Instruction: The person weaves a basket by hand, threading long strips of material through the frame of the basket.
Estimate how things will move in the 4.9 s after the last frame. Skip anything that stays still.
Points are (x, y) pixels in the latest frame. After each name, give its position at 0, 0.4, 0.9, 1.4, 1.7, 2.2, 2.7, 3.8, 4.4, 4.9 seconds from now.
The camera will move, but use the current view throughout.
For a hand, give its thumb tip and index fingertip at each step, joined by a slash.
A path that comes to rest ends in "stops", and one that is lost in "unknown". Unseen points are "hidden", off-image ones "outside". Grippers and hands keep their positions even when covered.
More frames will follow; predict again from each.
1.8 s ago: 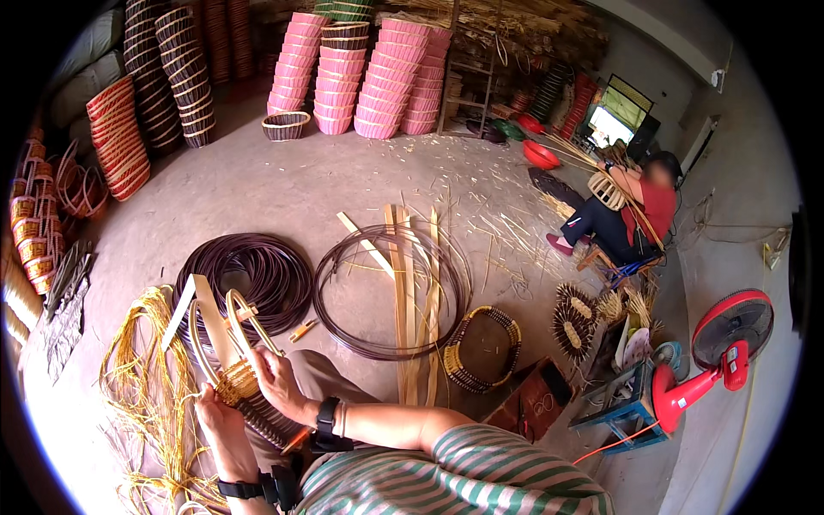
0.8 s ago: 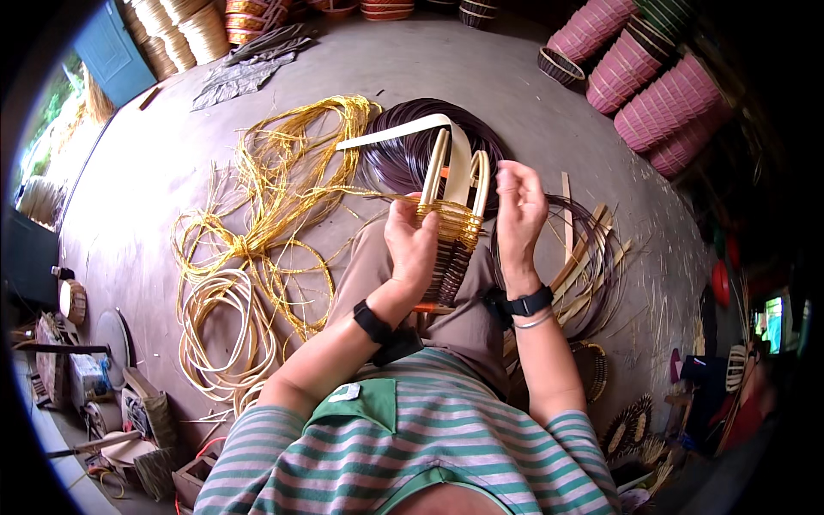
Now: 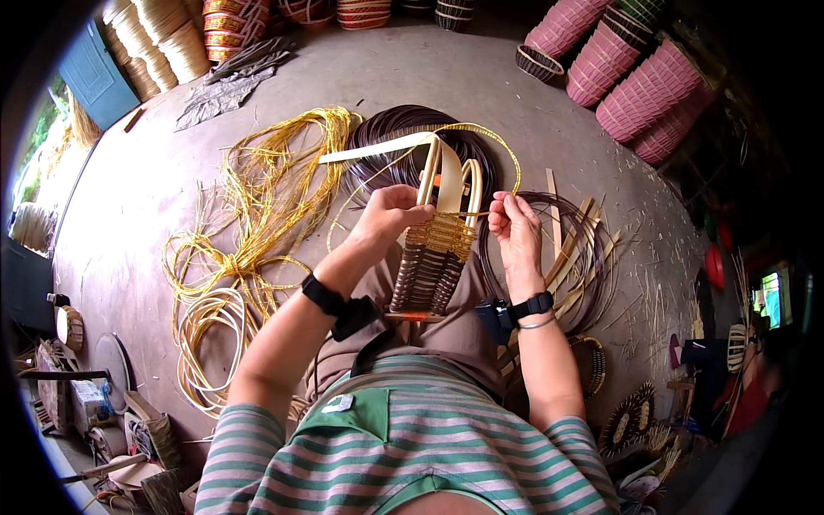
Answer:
partly woven basket: (438, 239) (437, 242) (444, 234) (428, 231) (420, 228) (430, 234) (421, 230) (429, 239) stops
gold weaving strand: (502, 149) (414, 113) (422, 120) (411, 131) (487, 173) (486, 204) (485, 194) (522, 225) (461, 222) (473, 225)
left hand: (434, 209)/(433, 204) (427, 207)/(417, 207) (428, 219)/(419, 212) (415, 219)/(414, 211) (409, 219)/(415, 218) (425, 222)/(431, 221) (406, 228)/(416, 220) (423, 222)/(430, 222) stops
right hand: (511, 193)/(499, 193) (448, 140)/(462, 141) (435, 146)/(455, 157) (438, 142)/(437, 166) (524, 141)/(524, 139) (560, 247)/(531, 247) (464, 197)/(459, 202) (571, 245)/(573, 258) (466, 216)/(470, 216) (479, 250)/(474, 246)

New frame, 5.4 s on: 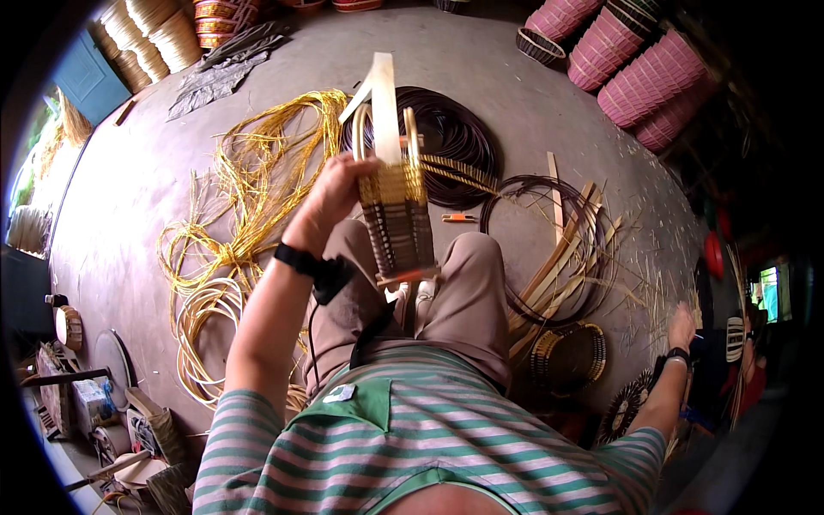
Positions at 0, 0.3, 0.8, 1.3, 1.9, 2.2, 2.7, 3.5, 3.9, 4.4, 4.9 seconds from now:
partly woven basket: (394, 200) (415, 205) (420, 224) (427, 224) (422, 220) (423, 223) (426, 224) (415, 232) (413, 231) (409, 228) (420, 225)
gold weaving strand: (476, 184) (495, 194) (475, 210) (468, 226) (445, 210) (451, 174) (451, 160) (395, 159) (281, 211) (343, 212) (359, 201)
left hand: (379, 165)/(384, 165) (408, 181)/(413, 180) (412, 202)/(422, 205) (418, 206)/(430, 206) (413, 208)/(421, 199) (413, 209)/(431, 196) (415, 210)/(441, 204) (385, 176)/(398, 178) (141, 202)/(142, 213) (369, 206)/(389, 214) (388, 202)/(408, 198)
right hand: (671, 312)/(674, 305) (604, 300)/(620, 261) (497, 206)/(472, 205) (485, 209)/(475, 214) (441, 167)/(417, 173) (476, 154)/(451, 168) (480, 165)/(462, 167) (422, 202)/(420, 201) (420, 204)/(421, 202) (412, 199)/(415, 201) (453, 177)/(437, 189)

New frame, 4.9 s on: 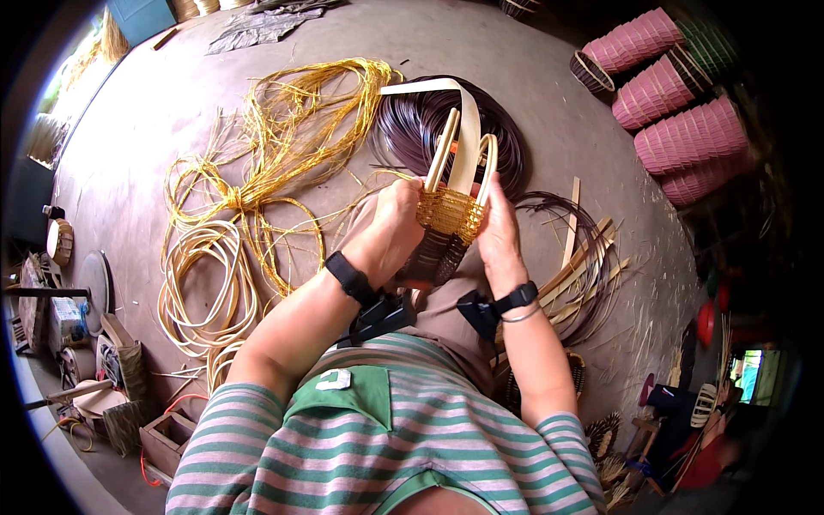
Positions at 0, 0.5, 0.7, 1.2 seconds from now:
partly woven basket: (448, 214) (446, 210) (447, 210) (473, 184)
gold weaving strand: (393, 174) (388, 171) (391, 169) (367, 175)
left hand: (422, 182)/(442, 184) (416, 179)/(428, 176) (417, 183)/(427, 184) (446, 198)/(434, 185)
right hand: (493, 175)/(473, 183) (486, 195)/(469, 193) (486, 200)/(471, 197) (420, 187)/(420, 167)

